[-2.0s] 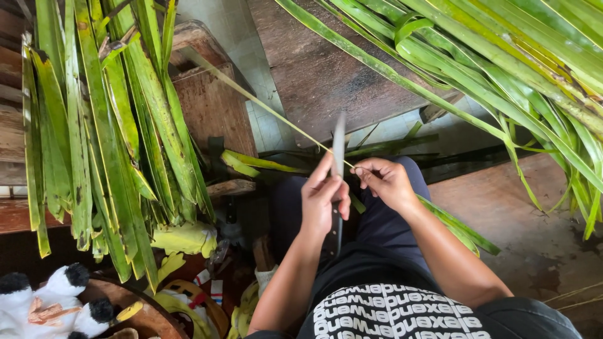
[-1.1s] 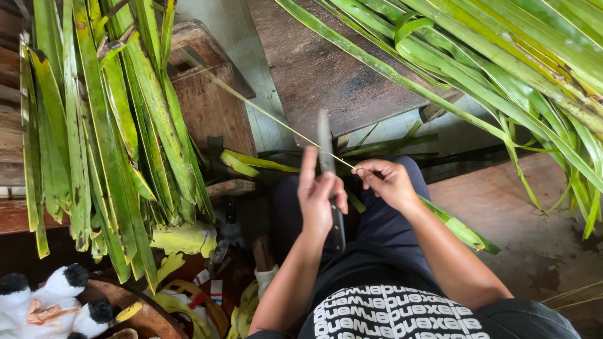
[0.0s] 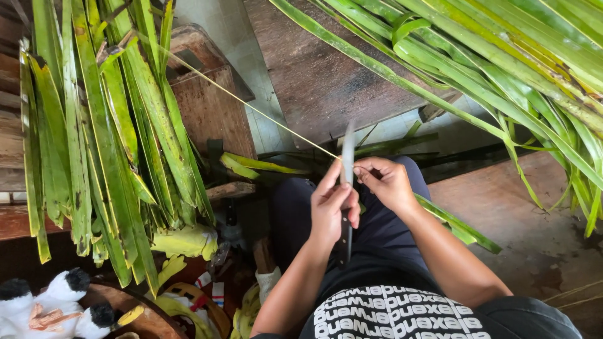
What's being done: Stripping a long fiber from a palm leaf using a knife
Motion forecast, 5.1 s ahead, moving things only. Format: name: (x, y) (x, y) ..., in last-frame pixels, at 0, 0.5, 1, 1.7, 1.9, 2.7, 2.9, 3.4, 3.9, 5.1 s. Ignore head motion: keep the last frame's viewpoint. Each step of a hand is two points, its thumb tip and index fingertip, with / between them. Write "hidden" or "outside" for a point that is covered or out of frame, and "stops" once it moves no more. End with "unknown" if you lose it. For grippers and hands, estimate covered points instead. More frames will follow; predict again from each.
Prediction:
black-handled knife: (347, 185) (343, 182) (340, 180) (345, 184) (331, 178) (343, 182) (333, 177) (355, 189) (345, 184) (342, 182)
left hand: (347, 186)/(337, 157) (342, 183)/(332, 155) (340, 181)/(330, 154) (345, 184)/(337, 156) (331, 177)/(314, 151) (344, 180)/(334, 152) (333, 176)/(323, 152) (355, 188)/(348, 159) (343, 182)/(336, 155) (342, 183)/(334, 157)

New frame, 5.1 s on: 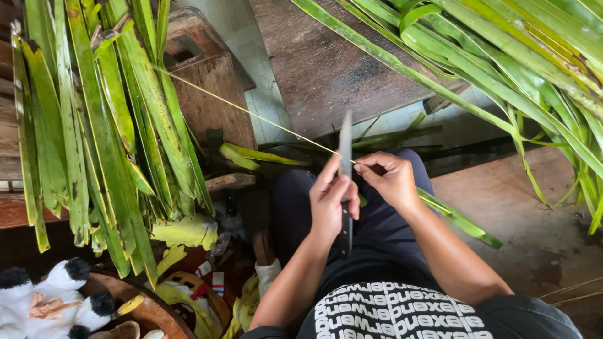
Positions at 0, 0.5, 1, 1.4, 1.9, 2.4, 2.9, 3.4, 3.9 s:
black-handled knife: (345, 177) (353, 184) (339, 177) (335, 175) (332, 173) (351, 185) (351, 184) (336, 175) (330, 173)
left hand: (345, 178)/(337, 151) (353, 184)/(346, 154) (338, 175)/(330, 148) (335, 174)/(325, 148) (333, 174)/(321, 148) (351, 180)/(346, 154) (353, 182)/(347, 153) (335, 173)/(327, 147) (329, 173)/(313, 145)

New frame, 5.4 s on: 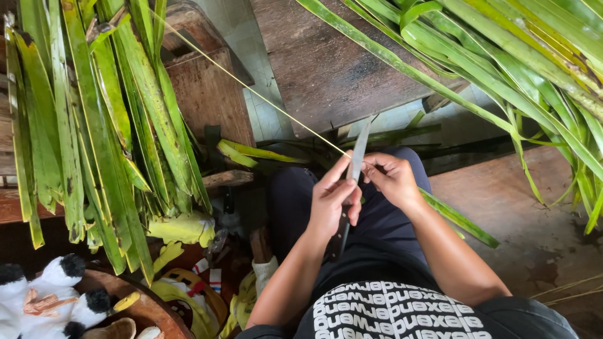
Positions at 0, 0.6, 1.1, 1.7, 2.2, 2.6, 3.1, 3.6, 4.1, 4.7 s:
black-handled knife: (352, 183) (326, 170) (355, 182) (354, 183) (344, 177) (349, 180) (345, 176) (345, 176) (331, 170) (349, 184)
palm leaf with long thin bare midrib: (301, 124) (301, 128) (302, 124) (301, 123) (303, 131) (302, 127) (302, 130) (303, 132) stops
left hand: (353, 182)/(347, 152) (326, 168)/(307, 139) (354, 182)/(349, 151) (354, 183)/(348, 152) (344, 175)/(337, 147) (349, 177)/(341, 149) (347, 176)/(340, 149) (343, 175)/(337, 148) (332, 170)/(318, 143) (350, 183)/(333, 151)

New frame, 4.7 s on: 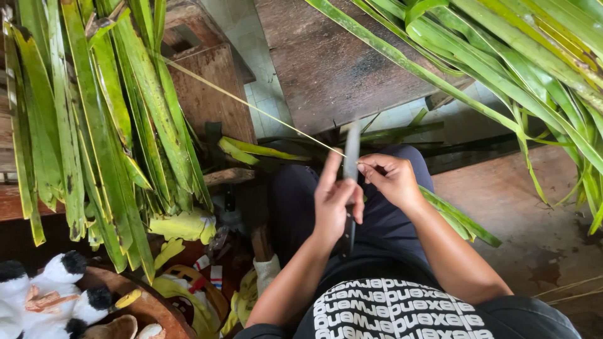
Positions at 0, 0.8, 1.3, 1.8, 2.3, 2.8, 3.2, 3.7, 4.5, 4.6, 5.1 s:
black-handled knife: (350, 183) (349, 180) (351, 181) (348, 179) (332, 169) (352, 180) (344, 177) (354, 185) (347, 180) (339, 175) (329, 171)
left hand: (351, 181)/(334, 149) (350, 177)/(343, 148) (353, 180)/(348, 153) (348, 177)/(342, 149) (332, 168)/(317, 140) (354, 178)/(347, 148) (344, 177)/(333, 146) (354, 183)/(346, 151) (349, 178)/(340, 148) (338, 173)/(328, 147) (330, 172)/(305, 145)

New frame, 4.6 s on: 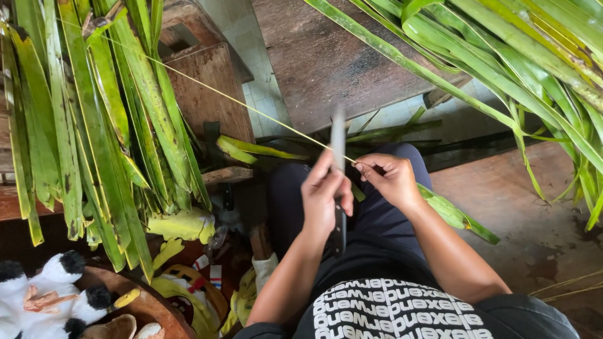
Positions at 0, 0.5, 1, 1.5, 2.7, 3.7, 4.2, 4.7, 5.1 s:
black-handled knife: (338, 174) (329, 171) (332, 172) (341, 175) (342, 178) (351, 182) (334, 173) stops
left hand: (337, 173)/(327, 147) (330, 171)/(304, 144) (333, 170)/(320, 143) (342, 174)/(331, 144) (342, 176)/(319, 147) (352, 181)/(343, 152) (333, 171)/(315, 144) (334, 171)/(313, 142) (337, 169)/(314, 141)

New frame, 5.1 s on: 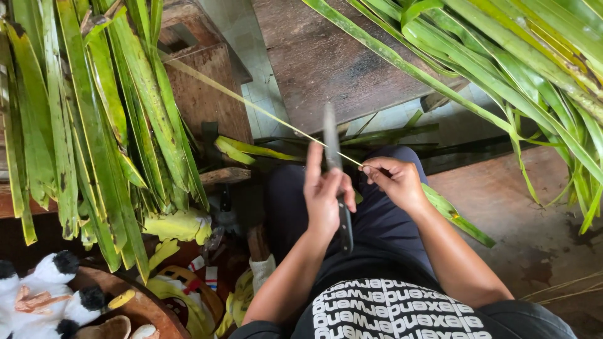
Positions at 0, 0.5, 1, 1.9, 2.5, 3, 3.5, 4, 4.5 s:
black-handled knife: (335, 172) (357, 184) (340, 173) (359, 187) (351, 183) (329, 173) (347, 180) (343, 183) (350, 188)
palm leaf with long thin bare midrib: (287, 125) (290, 123) (291, 118) (291, 119) (289, 117) (288, 116) (303, 104) (289, 108) (280, 112)
left hand: (335, 170)/(312, 143) (357, 182)/(337, 151) (340, 171)/(329, 143) (360, 183)/(350, 153) (353, 181)/(342, 152) (328, 171)/(305, 145) (346, 180)/(344, 151) (344, 182)/(340, 151) (351, 189)/(347, 157)
right hand: (368, 169)/(362, 166) (370, 170)/(365, 165) (369, 180)/(366, 179) (371, 172)/(368, 168) (369, 171)/(364, 169) (370, 171)/(365, 167) (370, 175)/(362, 174) (361, 181)/(358, 177) (364, 174)/(358, 169)

